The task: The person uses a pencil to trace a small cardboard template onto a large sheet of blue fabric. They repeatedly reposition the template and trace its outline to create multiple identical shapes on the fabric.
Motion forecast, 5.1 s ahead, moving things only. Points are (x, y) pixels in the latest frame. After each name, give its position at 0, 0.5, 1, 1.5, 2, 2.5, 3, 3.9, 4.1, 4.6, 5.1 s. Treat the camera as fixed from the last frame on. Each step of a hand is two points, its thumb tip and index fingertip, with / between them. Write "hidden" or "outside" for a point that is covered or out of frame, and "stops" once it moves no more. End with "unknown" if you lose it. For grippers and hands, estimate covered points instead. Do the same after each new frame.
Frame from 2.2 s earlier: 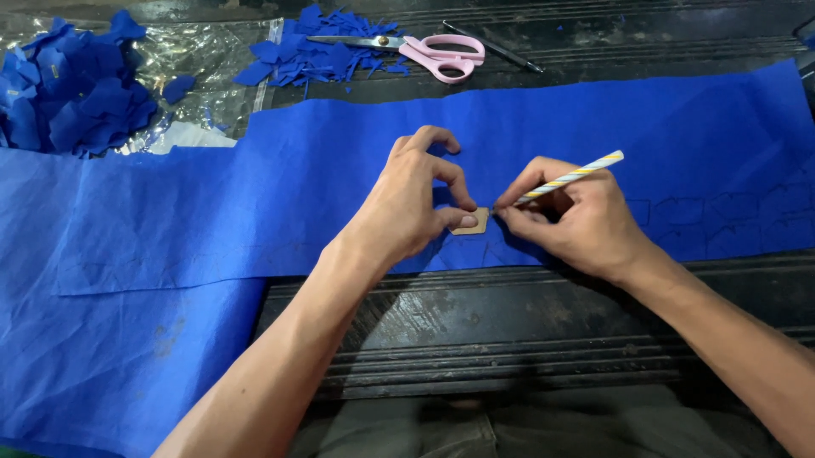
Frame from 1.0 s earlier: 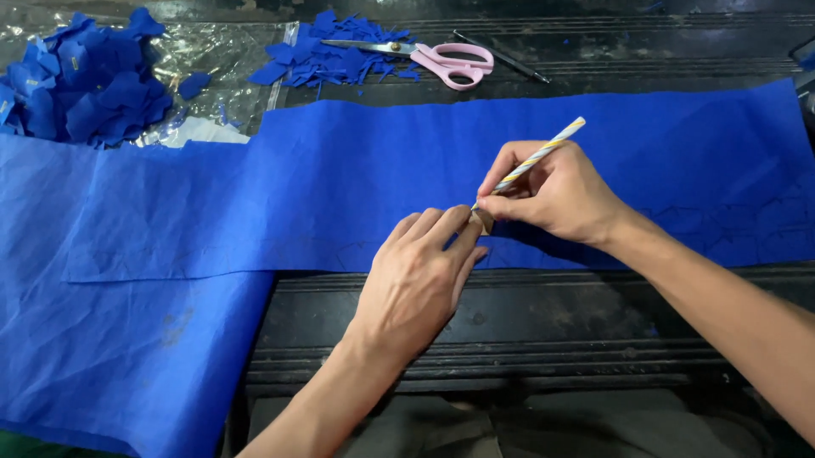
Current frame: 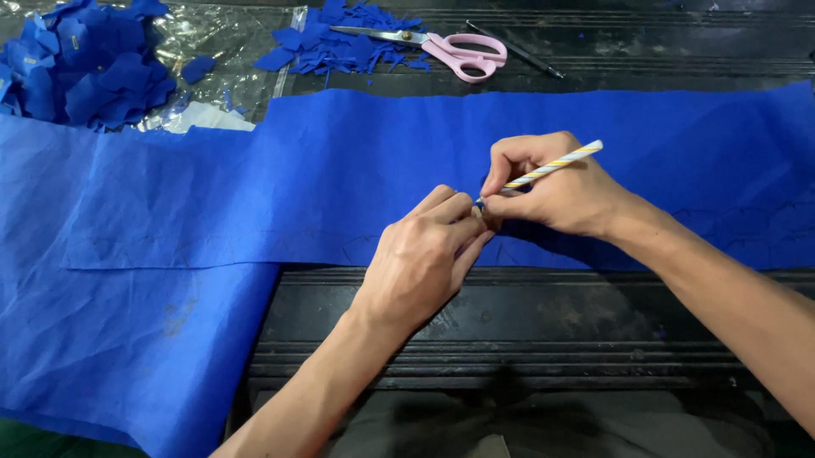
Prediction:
yellow and white striped pencil: (540, 172) (546, 175) (539, 167) (517, 149) (494, 138) (497, 140) (546, 143) (557, 172) (556, 170) stops
right hand: (475, 212)/(489, 193) (479, 210)/(493, 195) (474, 213)/(486, 197) (481, 210)/(468, 188) (474, 197)/(472, 191) (476, 194)/(465, 184) (494, 190)/(494, 172) (497, 208)/(505, 191) (498, 204)/(506, 189) stops

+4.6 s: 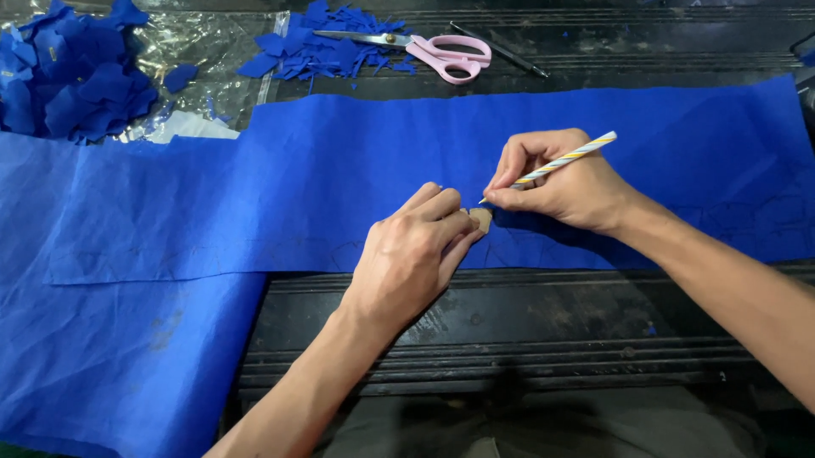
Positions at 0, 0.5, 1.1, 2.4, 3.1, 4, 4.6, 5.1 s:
yellow and white striped pencil: (549, 167) (545, 166) (541, 172) (546, 165) (567, 155) (499, 170) (515, 159) (503, 172)
left hand: (479, 230)/(462, 242) (481, 230)/(467, 242) (480, 230)/(462, 244) (482, 231)/(463, 242) (487, 234)/(481, 234) (503, 266)/(485, 256) (500, 258)/(490, 254) (502, 253)/(487, 254)
right hand: (487, 201)/(498, 186) (488, 204)/(496, 188) (484, 208)/(491, 191) (487, 198)/(493, 181) (498, 173)/(508, 170) (458, 212)/(463, 206) (475, 201)/(483, 194) (456, 213)/(467, 207)

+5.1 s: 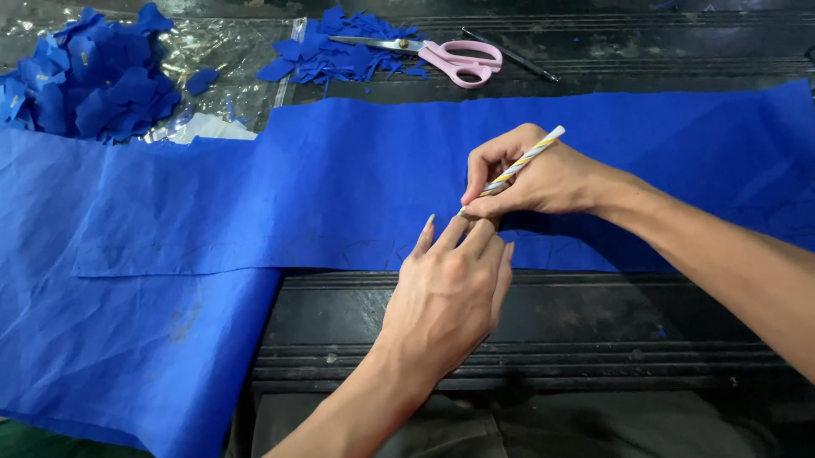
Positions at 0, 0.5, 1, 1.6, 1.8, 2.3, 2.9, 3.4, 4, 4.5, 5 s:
yellow and white striped pencil: (512, 170) (522, 168) (521, 170) (535, 161) (568, 141) (564, 262) (498, 265) (502, 264) (503, 275) (500, 266) (511, 271)
small cardboard template: (480, 220) (485, 218) (486, 217) (490, 215) (495, 214) (478, 220) (464, 221) stops
left hand: (510, 249)/(495, 250) (512, 248)/(496, 252) (516, 245)/(500, 252) (514, 245)/(500, 249) (501, 236)/(496, 247) (476, 224)/(489, 213) (467, 223)/(480, 202) (463, 221)/(481, 201) (473, 229)/(480, 202) (464, 222)/(480, 201) (470, 234)/(481, 207)
right hand: (465, 211)/(477, 205) (479, 207)/(496, 197) (471, 207)/(484, 201) (482, 198)/(507, 194) (499, 162)/(511, 155) (496, 242)/(506, 238) (456, 238)/(468, 245) (457, 236)/(469, 242) (463, 246)/(482, 260) (456, 237)/(469, 247) (461, 246)/(480, 255)

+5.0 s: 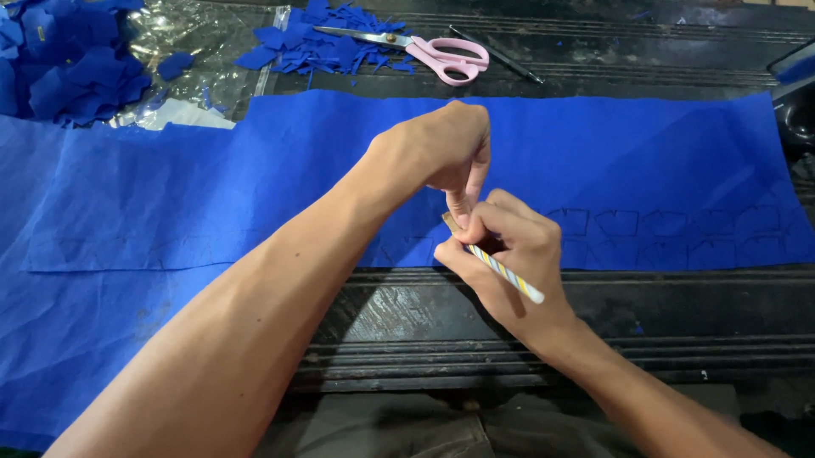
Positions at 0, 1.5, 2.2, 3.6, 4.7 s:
yellow and white striped pencil: (499, 268) (638, 210) (543, 210) (529, 196) (527, 198)
small cardboard template: (453, 223) (468, 190) (460, 188) stops
left hand: (458, 232)/(469, 205) (463, 194)/(471, 184) (455, 202)/(461, 183) (453, 201)/(453, 180) (451, 199)/(449, 177)
right hand: (450, 244)/(469, 253) (569, 210)/(575, 212) (480, 203)/(484, 193) (471, 194)/(480, 215) (469, 189)/(481, 210)

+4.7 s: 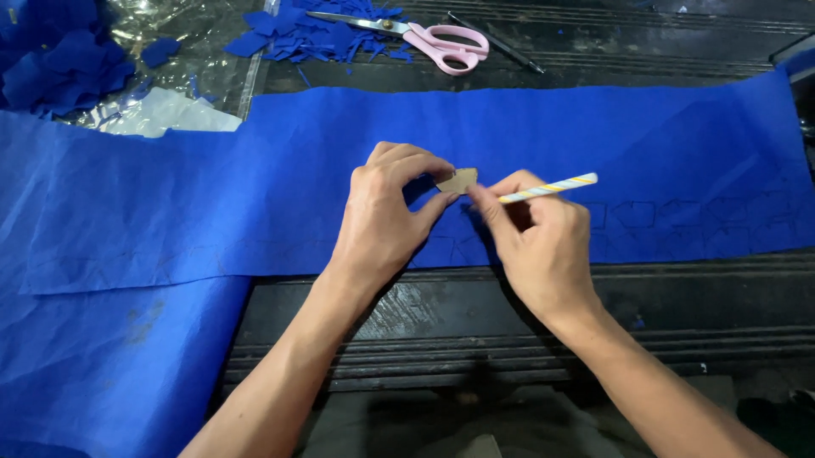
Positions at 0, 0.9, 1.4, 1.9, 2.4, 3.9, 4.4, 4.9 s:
yellow and white striped pencil: (532, 193) (546, 189) (548, 187) (545, 187) (555, 162) (545, 166) stops
long blue fabric sheet: (414, 179) (414, 179) (414, 179) (414, 179) (425, 178) (430, 175) stops
left hand: (454, 194)/(453, 171) (454, 195)/(453, 174) (454, 194)/(452, 174) (457, 197)/(455, 189) (464, 247)/(454, 189) stops
right hand: (473, 184)/(486, 206) (483, 181)/(491, 206) (488, 178)/(499, 206) (484, 181)/(497, 206) (491, 170)/(501, 190) (486, 182)/(498, 206) stops

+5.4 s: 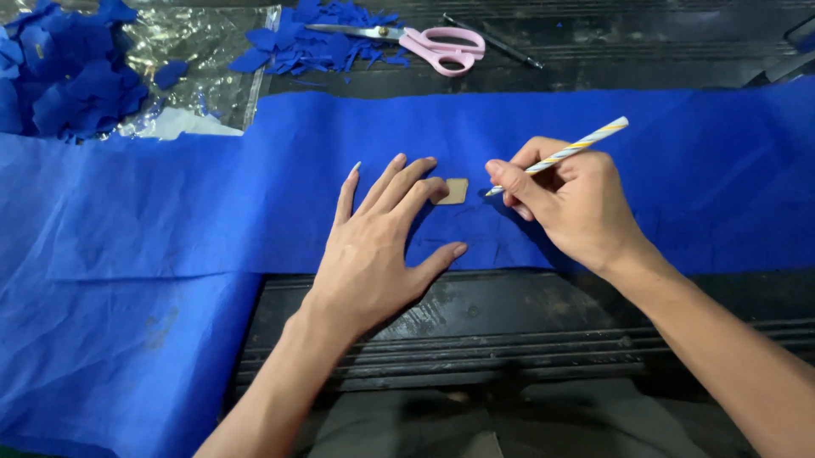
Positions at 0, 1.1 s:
yellow and white striped pencil: (558, 156) (546, 175)
right hand: (493, 166)/(501, 191) (484, 183)/(496, 206)

